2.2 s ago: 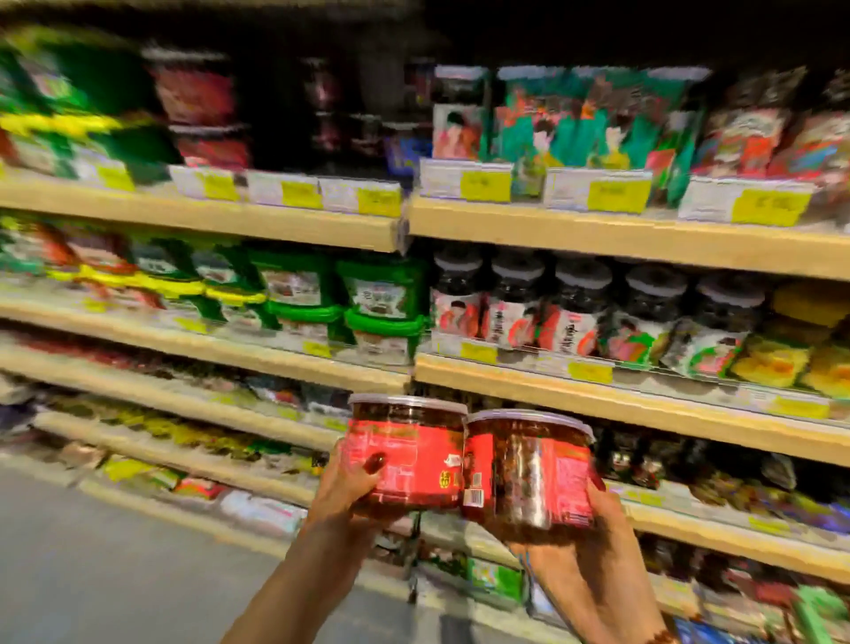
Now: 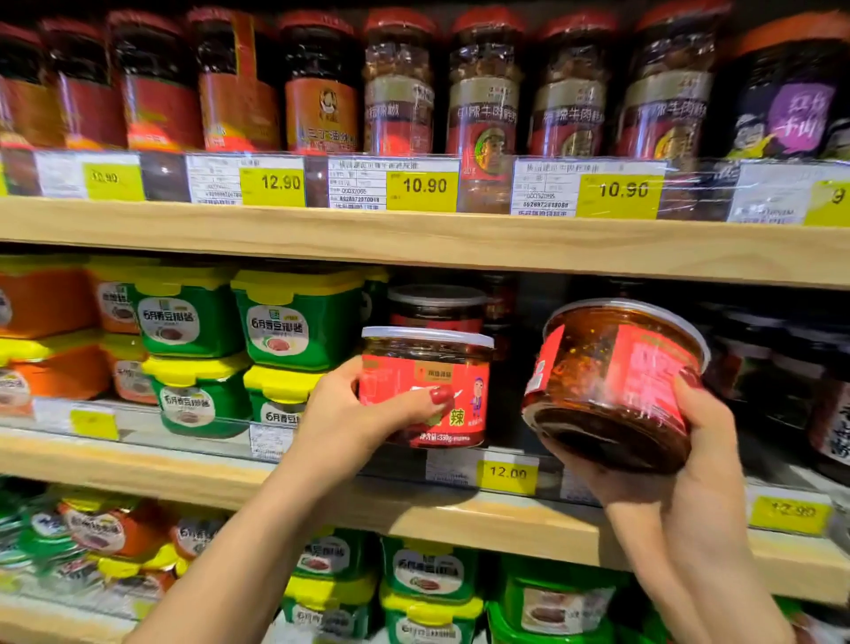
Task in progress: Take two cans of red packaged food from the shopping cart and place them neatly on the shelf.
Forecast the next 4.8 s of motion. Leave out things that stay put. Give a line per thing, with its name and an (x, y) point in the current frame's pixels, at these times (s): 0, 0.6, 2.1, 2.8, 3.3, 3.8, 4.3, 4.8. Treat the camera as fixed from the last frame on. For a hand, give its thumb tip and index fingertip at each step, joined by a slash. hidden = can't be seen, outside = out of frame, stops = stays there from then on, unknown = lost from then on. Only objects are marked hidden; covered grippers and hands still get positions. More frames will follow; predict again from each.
red-labeled can: (425, 388) (459, 397) (441, 417) stops
red-labeled can: (615, 385) (627, 393) (467, 325) (464, 338) (452, 338) (439, 339) (439, 339) (435, 347)
left hand: (442, 409)/(420, 368) (479, 409)/(437, 394) (409, 344)/(429, 343) (414, 347)/(426, 332) (404, 348)/(424, 337) (400, 344)/(403, 325) (405, 350)/(405, 329) (497, 447)/(490, 414)
right hand: (649, 381)/(604, 365) (595, 400)/(659, 367) (417, 336)/(510, 289) (434, 378)/(472, 338) (439, 384)/(471, 351) (420, 376)/(459, 352) (419, 377)/(458, 362) (571, 488)/(592, 423)

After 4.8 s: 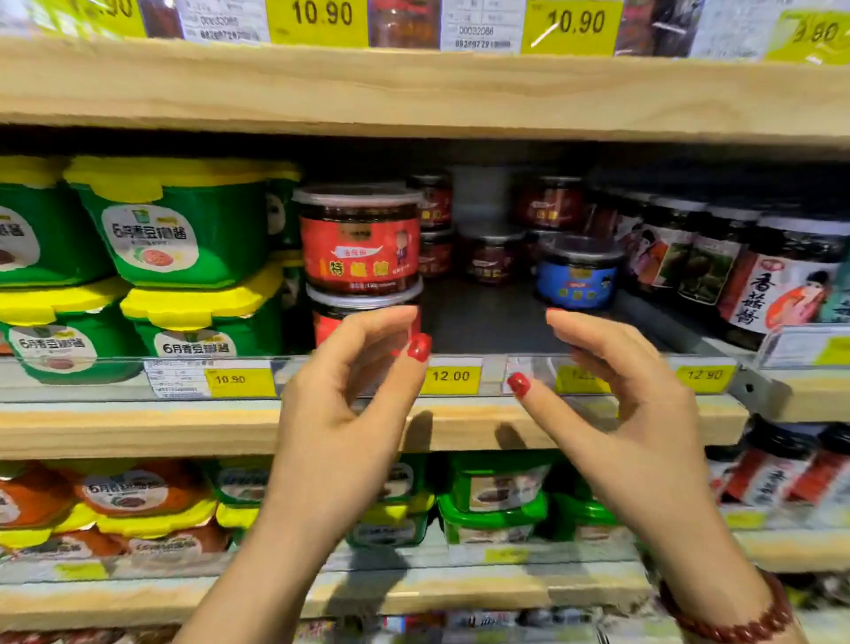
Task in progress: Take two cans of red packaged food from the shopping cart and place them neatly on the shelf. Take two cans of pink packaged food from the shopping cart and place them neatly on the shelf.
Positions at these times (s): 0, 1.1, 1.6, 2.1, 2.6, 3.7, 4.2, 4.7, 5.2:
left hand: (440, 348)/(430, 314) outside outside outside outside outside outside outside outside

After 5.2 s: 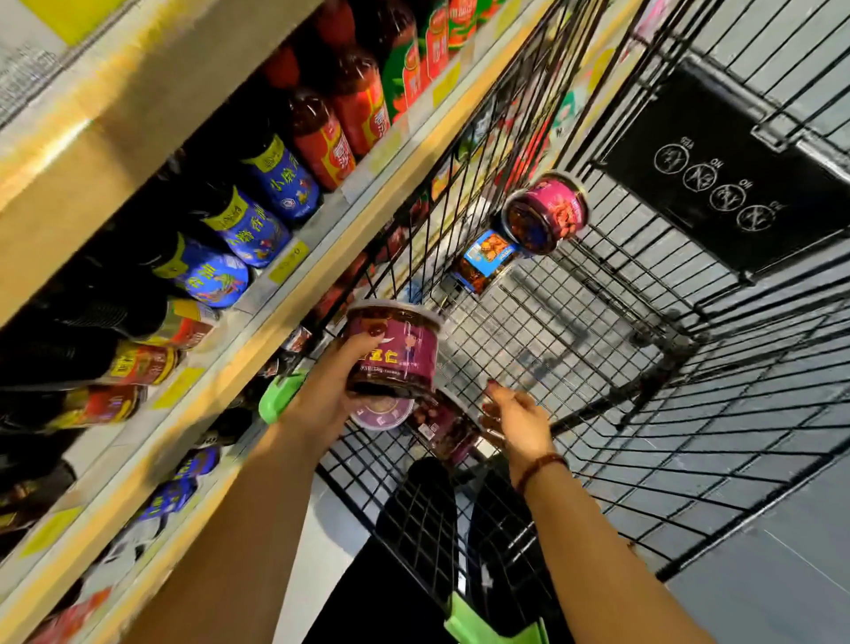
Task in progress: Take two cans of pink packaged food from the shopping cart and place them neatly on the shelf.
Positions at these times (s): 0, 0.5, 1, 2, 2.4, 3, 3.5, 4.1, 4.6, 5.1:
pink-labeled can: (392, 349) (378, 364) (376, 354) (375, 476) outside hidden hidden hidden hidden hidden
pink-labeled can: (445, 426) (445, 426) (463, 438) (605, 441) outside hidden hidden hidden hidden hidden
left hand: (386, 340)/(390, 335) (372, 356)/(362, 348) (370, 346)/(369, 337) (345, 460)/(366, 445) outside unknown
right hand: (484, 382)/(484, 393) (434, 391)/(442, 421) (439, 416)/(490, 460) (618, 473)/(585, 409) unknown

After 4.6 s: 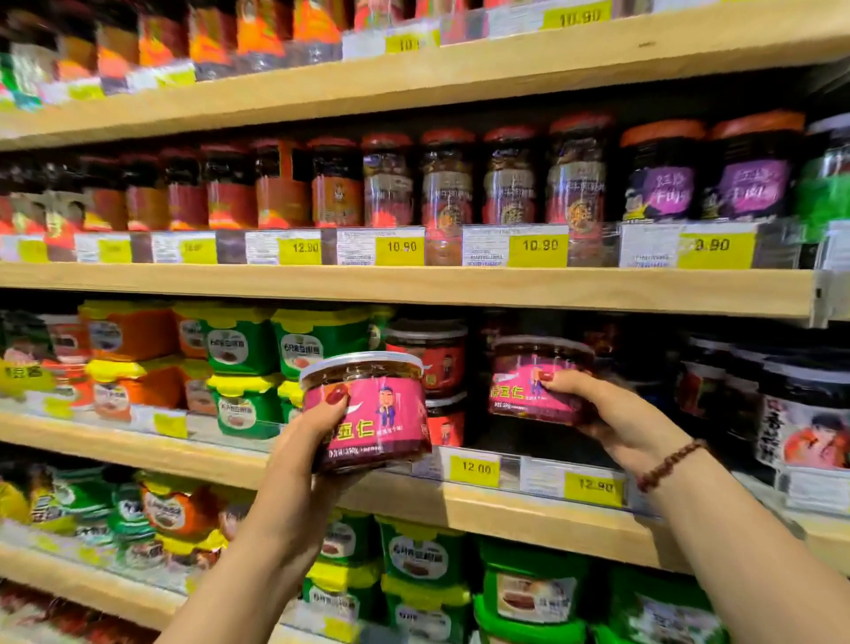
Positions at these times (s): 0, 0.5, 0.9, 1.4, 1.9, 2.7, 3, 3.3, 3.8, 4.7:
pink-labeled can: (367, 412) (353, 400) (368, 414) (387, 403) (428, 383) (524, 356) (528, 364) (527, 364) (510, 356) (510, 356)
pink-labeled can: (541, 380) (525, 419) (534, 421) (523, 421) (530, 422) (521, 430) stops
left hand: (358, 401)/(357, 396) (342, 399)/(358, 393) (373, 404)/(385, 389) (386, 401)/(391, 395) (414, 388)/(425, 376) (528, 364)/(502, 335) (525, 376)/(498, 333) (508, 394)/(486, 363) (485, 394)/(477, 377) (568, 454)/(567, 425)
right hand: (542, 383)/(541, 377) (523, 435)/(526, 423) (526, 438)/(549, 395) (517, 411)/(513, 396) (536, 415)/(521, 404) (528, 396)/(545, 337) (530, 398)/(552, 340) (524, 398)/(552, 377) (518, 396)/(535, 372) (646, 489)/(663, 438)

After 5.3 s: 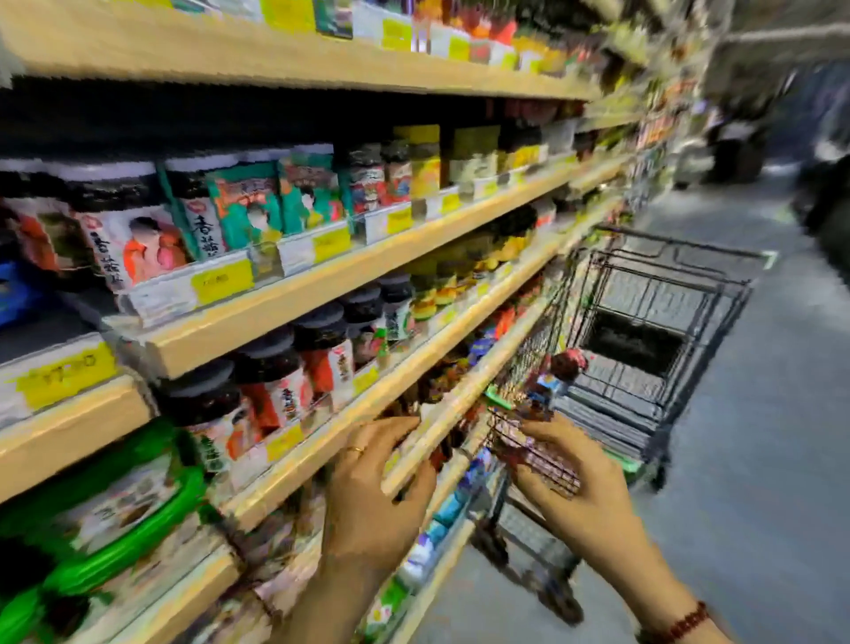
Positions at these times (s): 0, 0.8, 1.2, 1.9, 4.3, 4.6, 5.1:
pink-labeled can: (568, 365) (568, 365) (568, 365) (568, 365) (577, 379) (542, 395) (511, 428)
left hand: (431, 453)/(427, 423) (555, 409)/(552, 388) (568, 365)/(565, 349) (584, 342)/(572, 344) (580, 366)/(574, 373) (532, 394)/(543, 378) (497, 422)/(502, 418)
right hand: (510, 469)/(512, 433) (613, 417)/(619, 395) (608, 372)/(611, 360) (616, 345)/(617, 338) (602, 364)/(582, 372) (558, 390)/(551, 391) (527, 453)/(522, 428)

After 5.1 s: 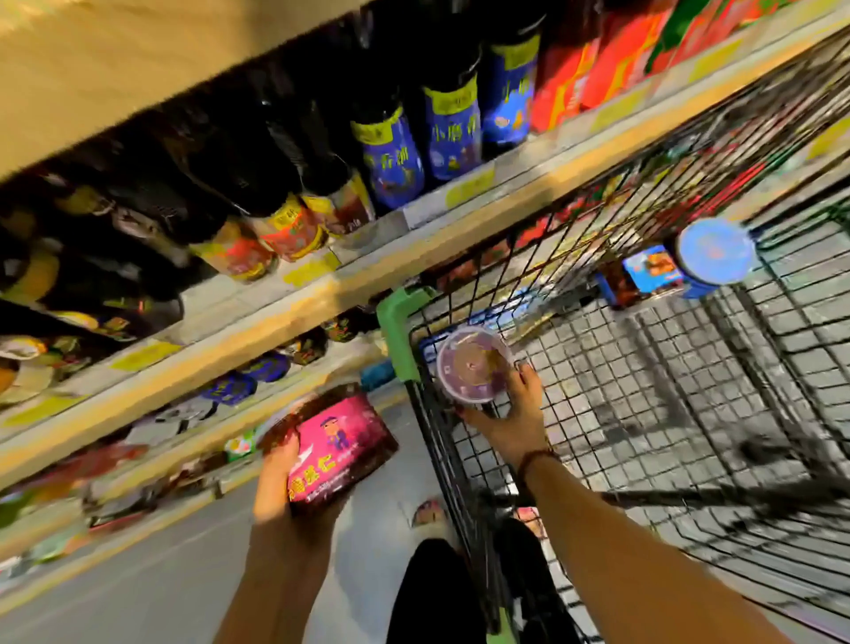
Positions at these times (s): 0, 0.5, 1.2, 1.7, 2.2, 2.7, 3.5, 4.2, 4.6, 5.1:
pink-labeled can: (329, 446) (338, 434) (239, 533) hidden hidden hidden hidden hidden hidden hidden
pink-labeled can: (474, 368) (480, 359) (616, 501) hidden hidden hidden hidden hidden hidden hidden
left hand: (294, 422)/(325, 410) (314, 425)/(329, 387) (185, 523)/(249, 437) unknown
right hand: (458, 411)/(492, 353) (450, 385)/(487, 335) (673, 617)/(609, 397) unknown

